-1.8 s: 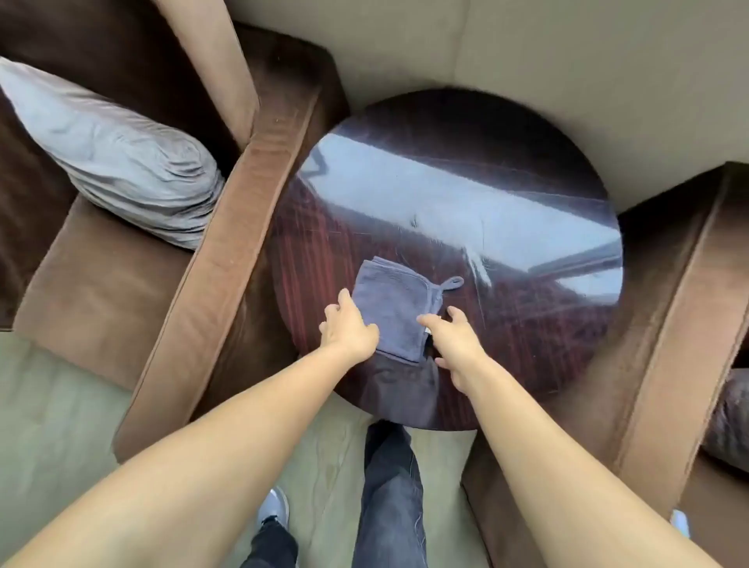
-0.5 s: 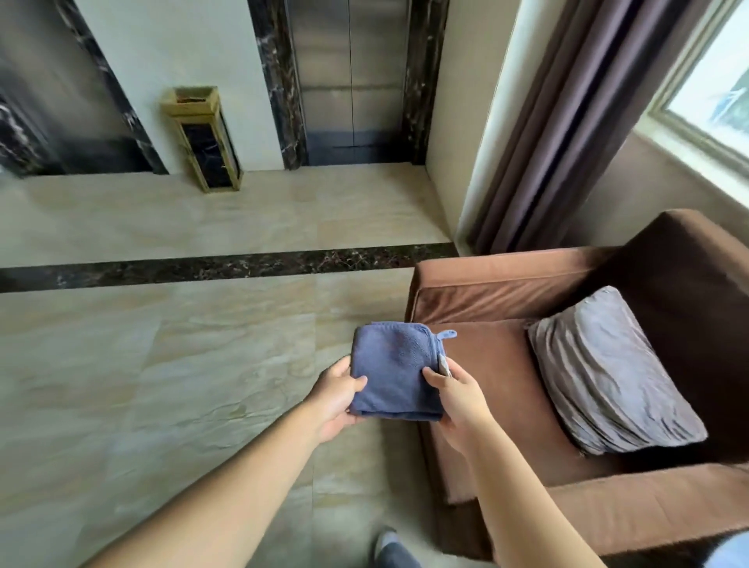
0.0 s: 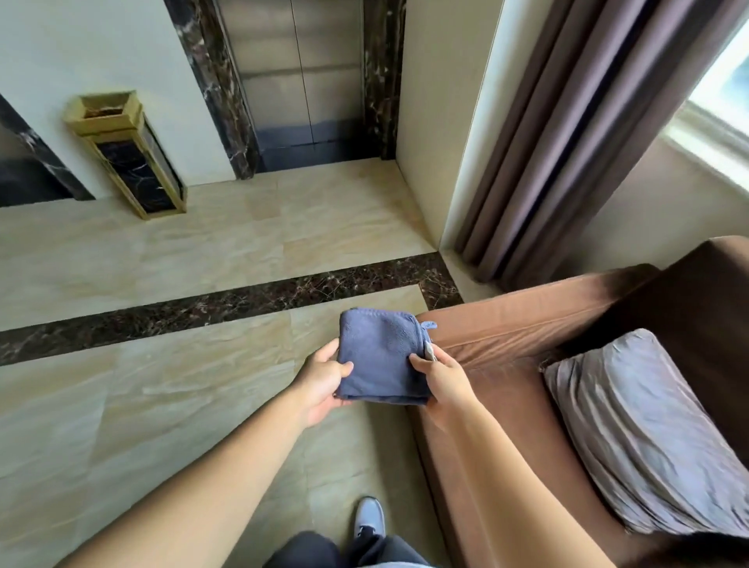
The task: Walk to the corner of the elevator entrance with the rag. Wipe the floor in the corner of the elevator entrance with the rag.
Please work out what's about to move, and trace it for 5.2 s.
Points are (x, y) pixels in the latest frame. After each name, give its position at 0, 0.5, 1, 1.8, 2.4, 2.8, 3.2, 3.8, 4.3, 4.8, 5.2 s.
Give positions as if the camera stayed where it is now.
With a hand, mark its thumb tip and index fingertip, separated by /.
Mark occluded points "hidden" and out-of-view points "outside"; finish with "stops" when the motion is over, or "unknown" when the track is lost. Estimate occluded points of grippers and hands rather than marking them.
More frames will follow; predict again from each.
folded blue-gray rag: (383, 356) (384, 210) (415, 173) (419, 243) (417, 244) (404, 211) (399, 202) (393, 191) (393, 188) (393, 179) (387, 167)
left hand: (352, 368)/(357, 339) (360, 213)/(366, 199) (396, 172)/(400, 169) (408, 242)/(412, 243) (399, 223)/(396, 221) (383, 208)/(376, 201) (383, 207)/(375, 200) (378, 192)/(373, 187) (379, 190)/(379, 181) (380, 189)/(379, 181) (376, 180)/(372, 175)
right hand: (407, 362)/(399, 347) (396, 212)/(392, 201) (426, 170)/(425, 168) (425, 246)/(431, 242) (405, 246)/(411, 245) (395, 214)/(398, 212) (390, 207)/(392, 202) (382, 196)/(385, 189) (383, 194)/(385, 187) (385, 185)/(388, 179) (380, 174)/(381, 169)

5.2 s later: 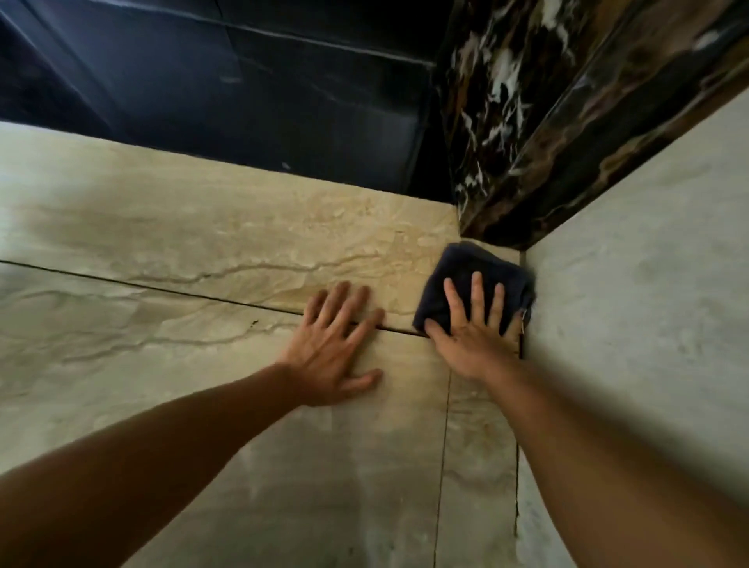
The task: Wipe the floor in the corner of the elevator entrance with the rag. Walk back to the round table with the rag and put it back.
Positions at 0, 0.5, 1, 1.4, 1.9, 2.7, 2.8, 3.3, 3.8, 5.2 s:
folded blue-gray rag: (474, 293) (425, 285) (400, 176) (389, 176) (389, 146) (401, 113) (396, 140) (387, 118) (396, 201) (368, 234)
left hand: (381, 378)/(382, 317) (376, 326)/(367, 283) (329, 199)/(307, 174) (331, 203)/(306, 175) (331, 201)/(307, 176) (330, 199)/(307, 170) (333, 199)/(309, 171) (329, 201)/(307, 174) (331, 203)/(307, 175) (287, 215)/(312, 196)
right hand: (423, 322)/(444, 282) (379, 326)/(408, 282) (358, 197)/(376, 168) (354, 208)/(363, 176) (351, 172)/(359, 144) (356, 139)/(369, 114) (356, 166)/(368, 137) (344, 141)/(356, 114) (358, 231)/(365, 193) (436, 238)/(461, 214)

